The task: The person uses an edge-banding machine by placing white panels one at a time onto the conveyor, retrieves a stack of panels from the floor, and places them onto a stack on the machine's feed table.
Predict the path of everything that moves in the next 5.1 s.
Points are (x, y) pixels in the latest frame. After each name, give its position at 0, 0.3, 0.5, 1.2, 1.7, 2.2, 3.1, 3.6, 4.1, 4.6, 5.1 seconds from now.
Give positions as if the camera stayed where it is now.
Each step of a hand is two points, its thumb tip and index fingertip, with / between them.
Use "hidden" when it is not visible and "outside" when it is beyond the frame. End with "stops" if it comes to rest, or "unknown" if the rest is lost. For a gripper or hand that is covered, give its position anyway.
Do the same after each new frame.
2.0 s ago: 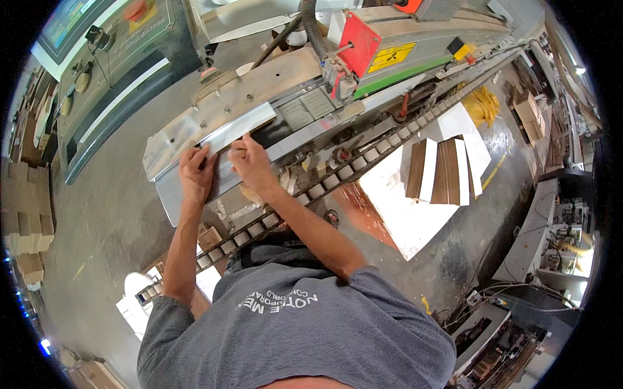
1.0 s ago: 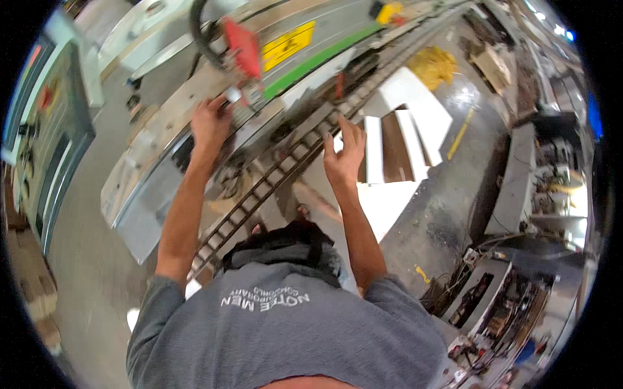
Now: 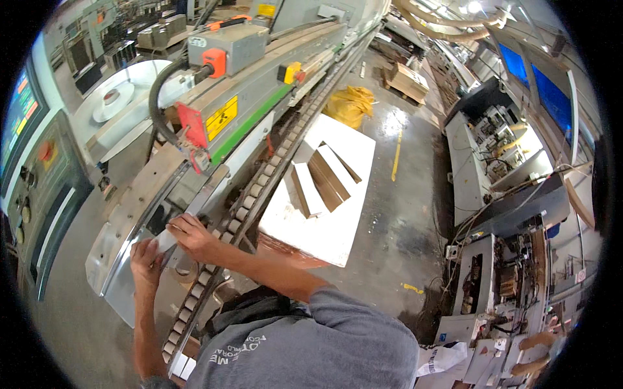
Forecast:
narrow white panel: (167, 238) (152, 229) (145, 234) (141, 228) (171, 189) hidden hidden hidden hidden hidden hidden
narrow white panel: (309, 189) (309, 189) (309, 189) (309, 189) (309, 189) (307, 184) (176, 240) (133, 241) (135, 241) (148, 220) (173, 186)
left hand: (162, 258)/(157, 243) (145, 250)/(137, 242) (141, 253)/(131, 247) (136, 258)/(128, 251) (162, 217)/(156, 211) (184, 177)/(178, 171) (176, 259)/(169, 239) (131, 268)/(121, 260) (129, 273)/(120, 265) (141, 249)/(132, 244) (168, 211)/(159, 205)
right hand: (179, 241)/(169, 227) (164, 250)/(162, 243) (157, 250)/(161, 234) (144, 249)/(148, 245) (169, 204)/(171, 202) (285, 187)/(293, 170) (197, 244)/(181, 236) (141, 261)/(144, 246) (137, 266)/(141, 245) (148, 242)/(151, 233) (177, 199)/(178, 193)

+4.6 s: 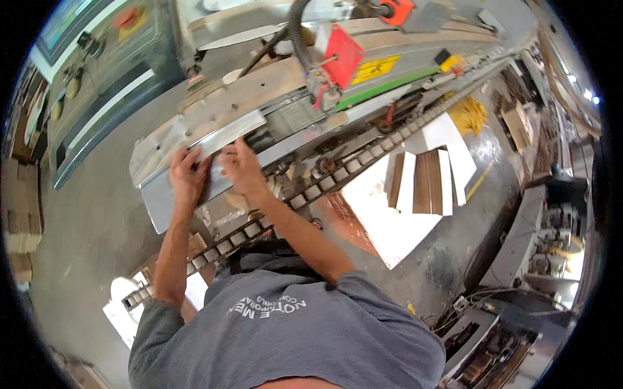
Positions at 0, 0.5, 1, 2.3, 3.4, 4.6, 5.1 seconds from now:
narrow white panel: (230, 133) (275, 110) (290, 96) hidden hidden hidden hidden
narrow white panel: (407, 182) (407, 182) (405, 178) (193, 154) (256, 119) hidden hidden
narrow white panel: hidden hidden hidden (405, 184) (405, 184) (405, 176) (228, 160)
left hand: (206, 159)/(198, 150) (255, 132)/(248, 122) (285, 111)/(274, 101) (178, 180)/(170, 169) (229, 147)/(224, 136) (271, 159)/(271, 142) (212, 180)/(204, 165)
right hand: (219, 157)/(225, 147) (272, 125)/(275, 118) (382, 164)/(400, 152) (195, 183)/(206, 161) (250, 136)/(254, 132) (393, 188)/(404, 172) (226, 178)/(213, 161)

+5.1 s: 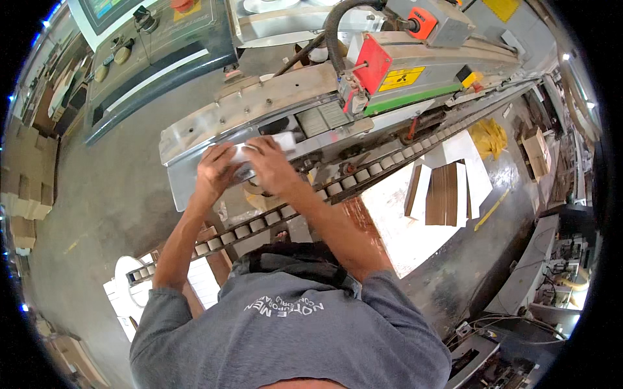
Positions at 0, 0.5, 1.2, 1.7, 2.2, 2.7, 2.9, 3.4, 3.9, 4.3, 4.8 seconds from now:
narrow white panel: (261, 147) (227, 140) (303, 109) (335, 102) hidden hidden hidden hidden hidden hidden hidden
narrow white panel: (422, 193) (422, 193) (422, 193) (422, 193) (423, 193) (299, 180) (251, 154) (229, 141) (263, 125) (310, 106) (332, 100)
left hand: (241, 167)/(235, 151) (203, 164)/(199, 154) (277, 129)/(273, 124) (328, 112)/(324, 104) (307, 149)/(309, 139) (286, 187)/(299, 162) (242, 173)/(242, 147) (208, 166)/(201, 154) (238, 148)/(233, 139) (282, 129)/(282, 123) (326, 110)/(323, 102)
right hand: (255, 165)/(246, 147) (216, 167)/(228, 152) (289, 129)/(293, 132) (365, 152)/(369, 141) (409, 202)/(427, 197) (318, 197)/(312, 170) (268, 171)/(261, 145) (220, 167)/(233, 149) (250, 148)/(262, 134) (295, 126)/(304, 116) (368, 160)/(373, 148)

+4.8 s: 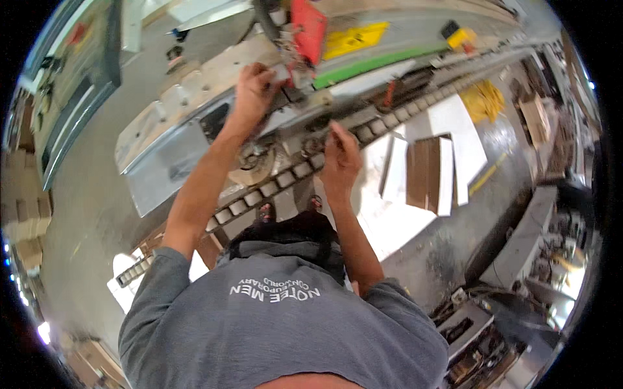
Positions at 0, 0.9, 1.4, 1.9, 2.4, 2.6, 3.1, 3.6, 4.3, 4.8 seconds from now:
narrow white panel: (395, 169) (251, 161) (194, 128) (195, 123) (243, 95) (262, 86) hidden hidden hidden hidden
narrow white panel: hidden (395, 172) (395, 172) (395, 172) (395, 172) (395, 172) (399, 167) (395, 174) (202, 127) (201, 119)
left hand: (279, 85)/(275, 76) (241, 175)/(246, 148) (183, 153)/(173, 138) (177, 150)/(172, 142) (217, 121)/(213, 115) (243, 107)/(240, 100) (270, 95)/(264, 82) (245, 151)/(246, 136) (176, 163)/(166, 149) (179, 148)/(174, 138)
right hand: (330, 141)/(335, 126) (279, 174)/(260, 157) (194, 160)/(204, 139) (188, 148)/(192, 139) (234, 113)/(235, 115) (260, 101)/(261, 101) (381, 167)/(397, 160) (376, 194)/(395, 181) (207, 157)/(211, 134) (191, 153)/(205, 126)

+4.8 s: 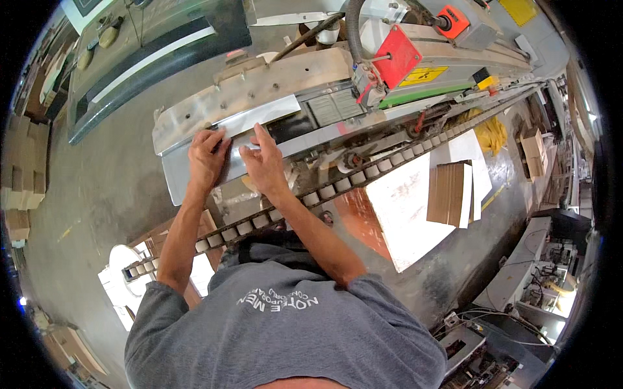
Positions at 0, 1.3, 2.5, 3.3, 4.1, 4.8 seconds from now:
narrow white panel: (258, 116) (327, 88) hidden hidden hidden hidden
narrow white panel: hidden hidden (255, 138) (253, 118) (326, 93) hidden
left hand: (227, 141)/(224, 130) (320, 99)/(319, 91) (223, 160)/(221, 149) (226, 142)/(221, 133) (309, 110)/(307, 103) (334, 143)/(337, 138)
right hand: (242, 148)/(259, 123) (326, 140)/(333, 121) (281, 147)/(270, 128) (239, 151)/(255, 125) (319, 116)/(336, 98) (451, 202)/(464, 198)

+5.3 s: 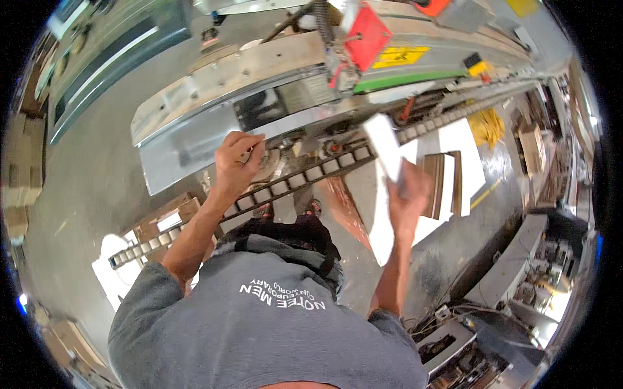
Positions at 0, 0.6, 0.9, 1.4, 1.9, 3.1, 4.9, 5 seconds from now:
narrow white panel: (386, 149) (212, 116) (212, 110) (246, 95) (298, 78) hidden hidden hidden
narrow white panel: (447, 187) (447, 187) (447, 187) (447, 187) (447, 187) (385, 145) (275, 84) (288, 81)
left hand: (260, 144)/(261, 137) (183, 147)/(175, 132) (187, 138)/(181, 127) (217, 121)/(212, 114) (278, 96)/(275, 89) (266, 133)/(269, 122) (242, 108)/(241, 101) (257, 103)/(257, 97)
right hand: (390, 182)/(402, 160) (217, 150)/(222, 132) (203, 145)/(215, 122) (228, 129)/(244, 105) (289, 101)/(305, 83) (388, 173)/(399, 154) (256, 110)/(273, 90) (273, 104)/(288, 85)

